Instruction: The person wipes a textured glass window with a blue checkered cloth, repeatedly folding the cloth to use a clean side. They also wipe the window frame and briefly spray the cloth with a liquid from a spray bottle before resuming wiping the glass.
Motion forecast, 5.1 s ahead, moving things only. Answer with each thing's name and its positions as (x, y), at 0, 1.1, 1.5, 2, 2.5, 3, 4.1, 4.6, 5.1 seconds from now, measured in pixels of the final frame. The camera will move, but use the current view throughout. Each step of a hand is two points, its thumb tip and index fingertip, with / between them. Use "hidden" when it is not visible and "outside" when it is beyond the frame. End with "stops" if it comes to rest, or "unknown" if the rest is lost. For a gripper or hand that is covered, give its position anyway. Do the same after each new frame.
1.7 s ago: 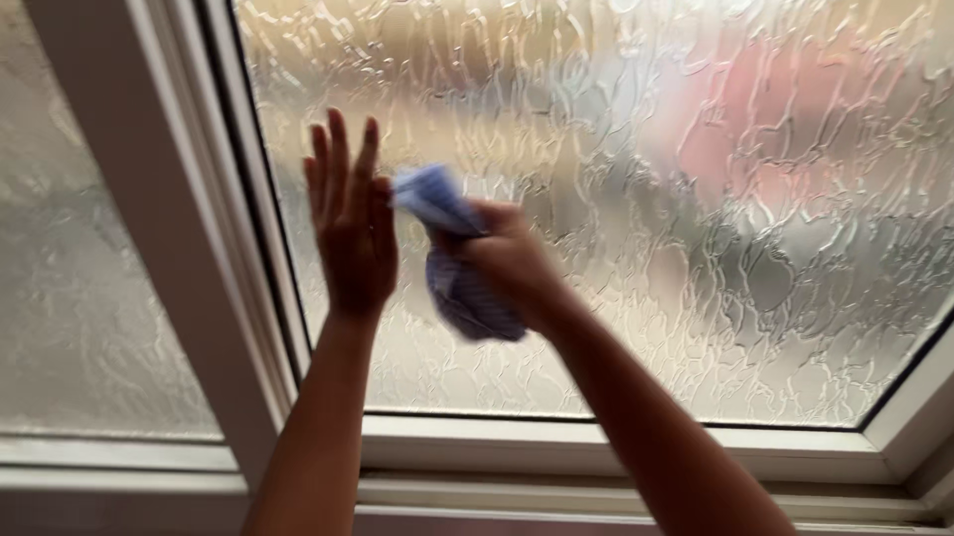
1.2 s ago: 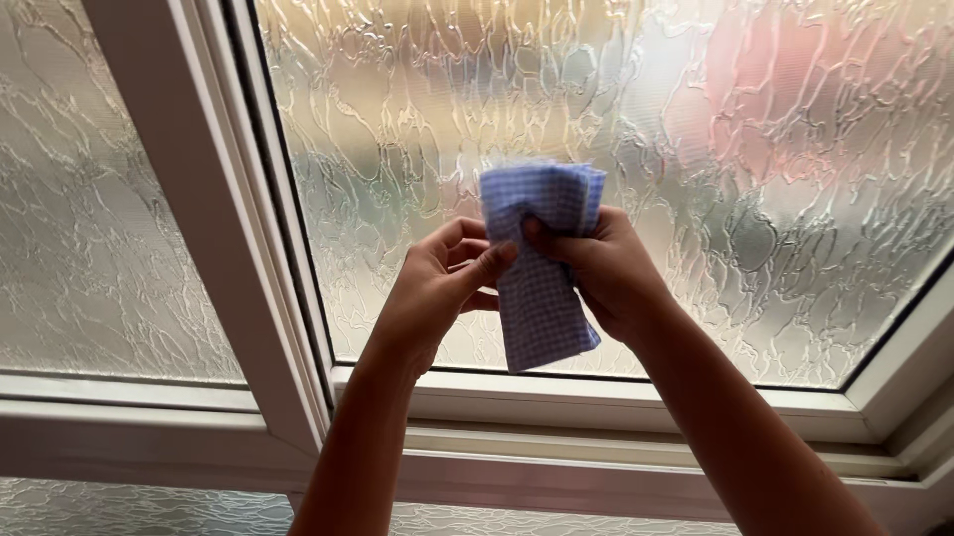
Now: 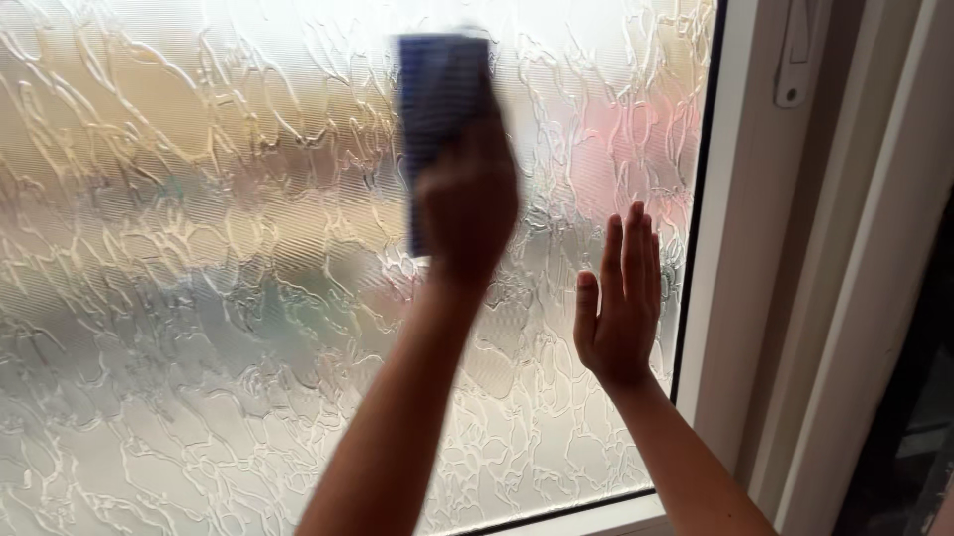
blue checkered cloth: (443, 112) (166, 225) (560, 168) (161, 193) (66, 266) (607, 176) (433, 138) (432, 221) (143, 343)
left hand: (486, 133)/(477, 81) (240, 243)/(195, 188) (601, 193)/(602, 139) (202, 240)/(213, 194) (147, 278)/(94, 232) (641, 210)/(657, 168) (485, 143)/(468, 90) (462, 257)/(479, 228) (217, 365)/(189, 322)
right hand: (588, 272)/(615, 218) (613, 283)/(650, 230) (600, 281)/(637, 227) (615, 284)/(649, 232) (608, 285)/(643, 235) (606, 290)/(641, 235) (613, 287)/(670, 255) (627, 294)/(649, 247) (645, 289)/(652, 241)

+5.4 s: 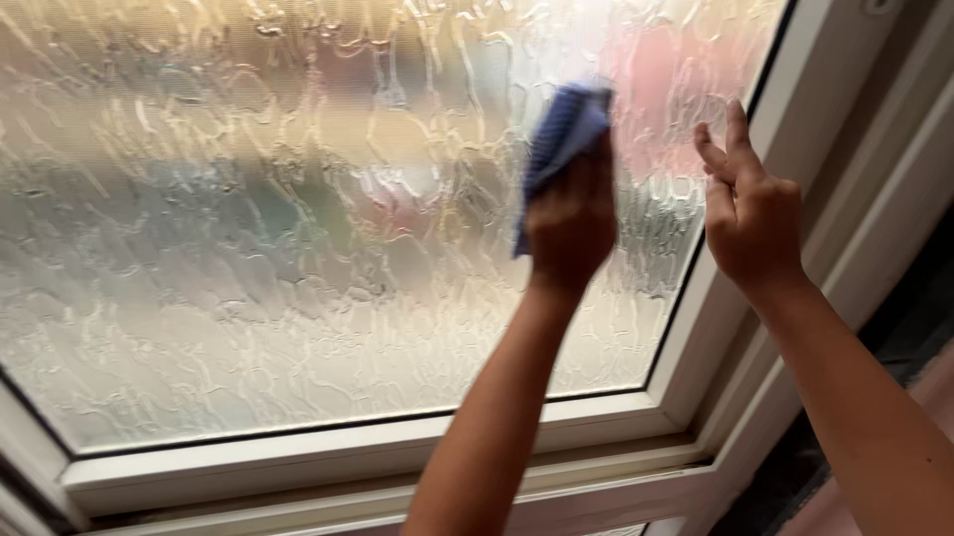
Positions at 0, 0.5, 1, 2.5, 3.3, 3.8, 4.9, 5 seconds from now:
blue checkered cloth: (562, 149) (455, 198) (64, 240) outside (8, 103) (347, 94) outside (85, 111)
left hand: (593, 178)/(595, 126) (471, 232)/(503, 203) (131, 236)/(76, 202) (494, 26)/outside (90, 149)/(69, 84) (394, 130)/(376, 70) (76, 128)/(12, 69) (175, 127)/(130, 75)
right hand: (723, 181)/(736, 105) (696, 188)/(733, 132) (655, 218)/(725, 165) (618, 221)/(684, 169) (642, 236)/(703, 184) (634, 233)/(696, 182) (633, 244)/(690, 194) (631, 243)/(689, 192)

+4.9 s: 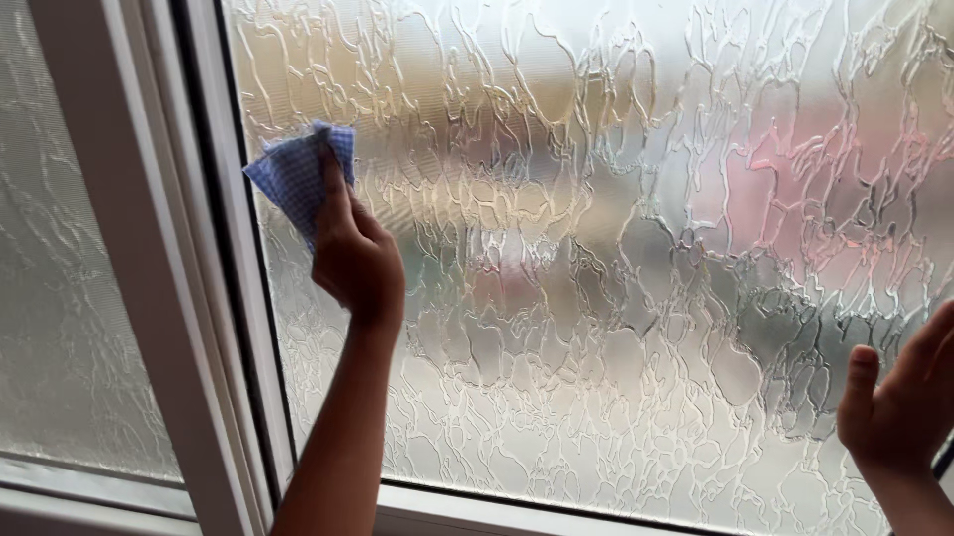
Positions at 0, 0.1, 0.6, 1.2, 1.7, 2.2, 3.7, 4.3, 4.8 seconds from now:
blue checkered cloth: (303, 179) (371, 185) outside (324, 188) (702, 163) (764, 222) (576, 289) (500, 532) (504, 514)
left hand: (358, 195)/(335, 155) (422, 197)/(406, 160) outside (371, 211)/(360, 167) (747, 187)/(747, 137) (789, 255)/(826, 212) (598, 322)/(633, 291) (489, 523)/(477, 402) outside/(462, 533)
right hand: (860, 352)/(953, 304) (857, 350)/(952, 302) (841, 350)/(945, 293) (859, 351)/(948, 303) (842, 337)/(935, 288) (855, 343)/outside (858, 346)/(953, 300) (613, 478)/(552, 467) (535, 495)/(541, 476)

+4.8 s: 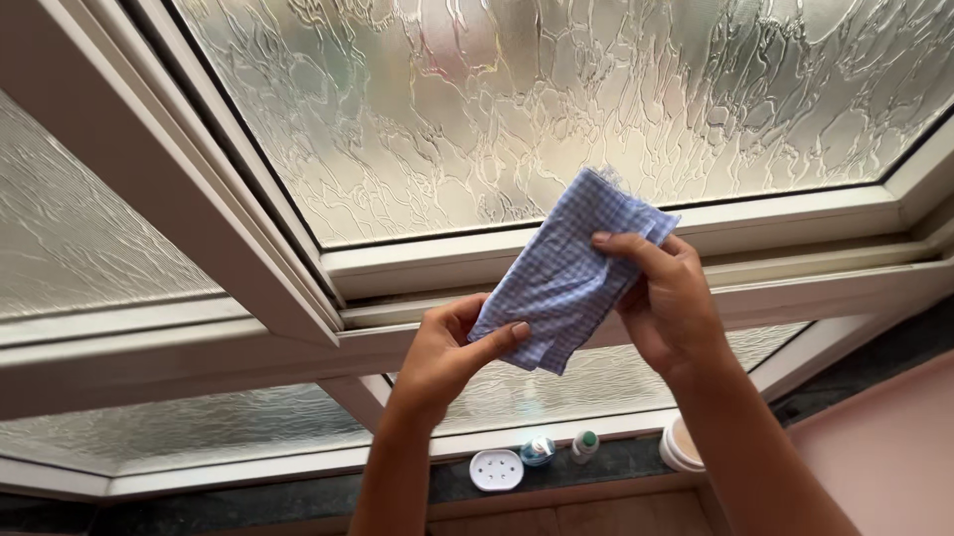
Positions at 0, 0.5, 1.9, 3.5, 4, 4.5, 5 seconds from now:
blue checkered cloth: (569, 271) (577, 288) outside outside outside outside outside
left hand: (526, 331)/(524, 305) (496, 308)/(493, 287) outside outside outside outside outside
right hand: (603, 241)/(600, 226) (656, 288)/(647, 256) outside outside outside outside outside

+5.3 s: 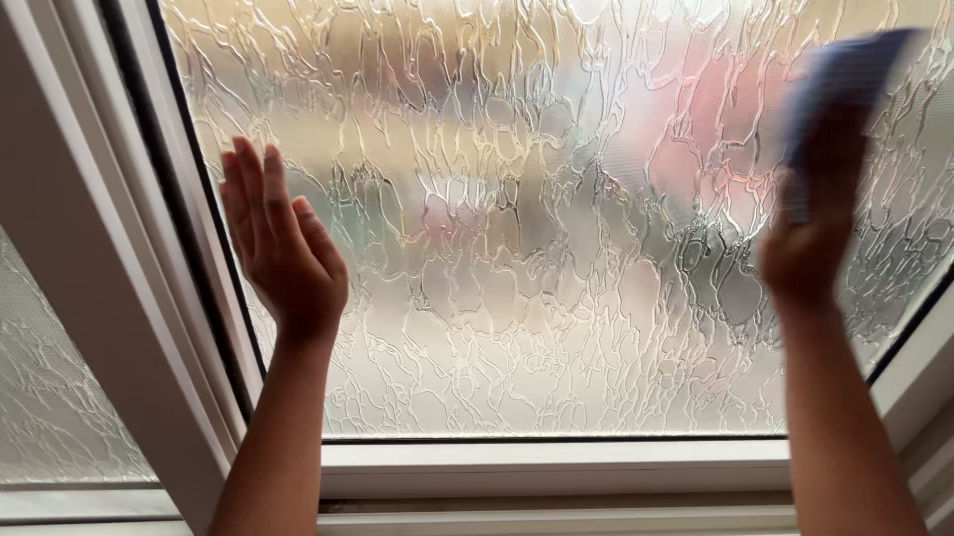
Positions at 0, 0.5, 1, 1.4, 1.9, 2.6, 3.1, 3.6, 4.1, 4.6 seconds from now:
blue checkered cloth: (838, 116) (626, 190) (657, 249) (856, 251) (482, 386) (531, 487) (541, 523) (544, 506) (529, 39) (418, 267)
left hand: (295, 199)/(267, 146) (298, 198)/(275, 141) (284, 204)/(268, 143) (282, 200)/(264, 138) (309, 218)/(288, 163) (477, 471)/(471, 455) outside/(465, 480) outside/(498, 504) (303, 216)/(255, 186) (253, 224)/(206, 174)
right hand: (795, 174)/(806, 124) (534, 236)/(567, 201) (645, 297)/(640, 271) (795, 256)/(845, 248) (522, 370)/(506, 355) (580, 502)/(570, 447) (613, 535)/(611, 445) (578, 500)/(567, 472) (536, 69)/outside (390, 301)/(365, 283)

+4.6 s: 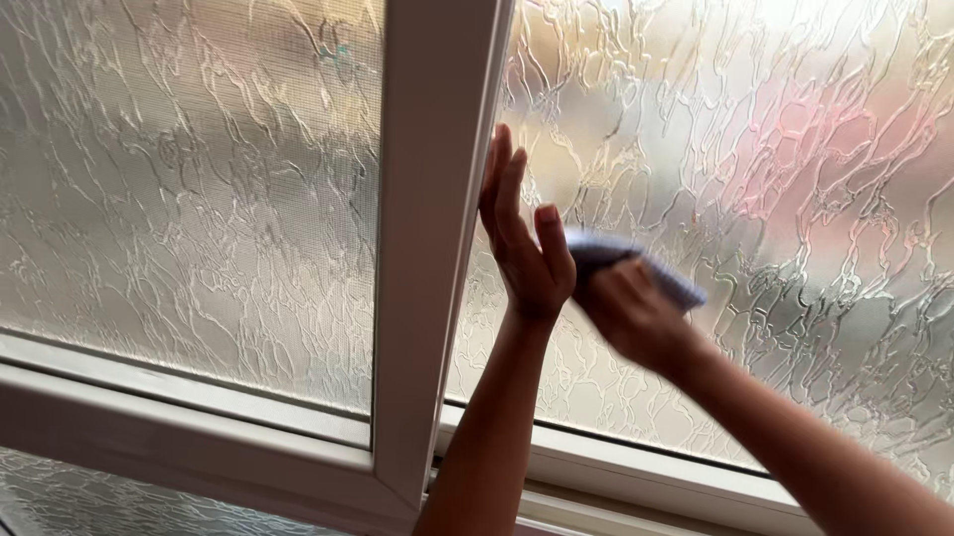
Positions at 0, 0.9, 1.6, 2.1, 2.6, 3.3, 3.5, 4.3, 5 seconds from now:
blue checkered cloth: (626, 265) outside outside outside outside hidden hidden outside (693, 348)
left hand: (545, 203)/(516, 151) (578, 203)/(559, 156) (549, 200)/(537, 171) (569, 202)/(555, 169) (568, 207)/(554, 178) (559, 194)/(547, 167) (563, 196)/(550, 167) (539, 189)/(522, 165) (523, 213)/(515, 177)
right hand: (587, 292)/(570, 271) (663, 45)/(675, 6) outside (953, 67)/outside (720, 87)/(780, 2) unknown

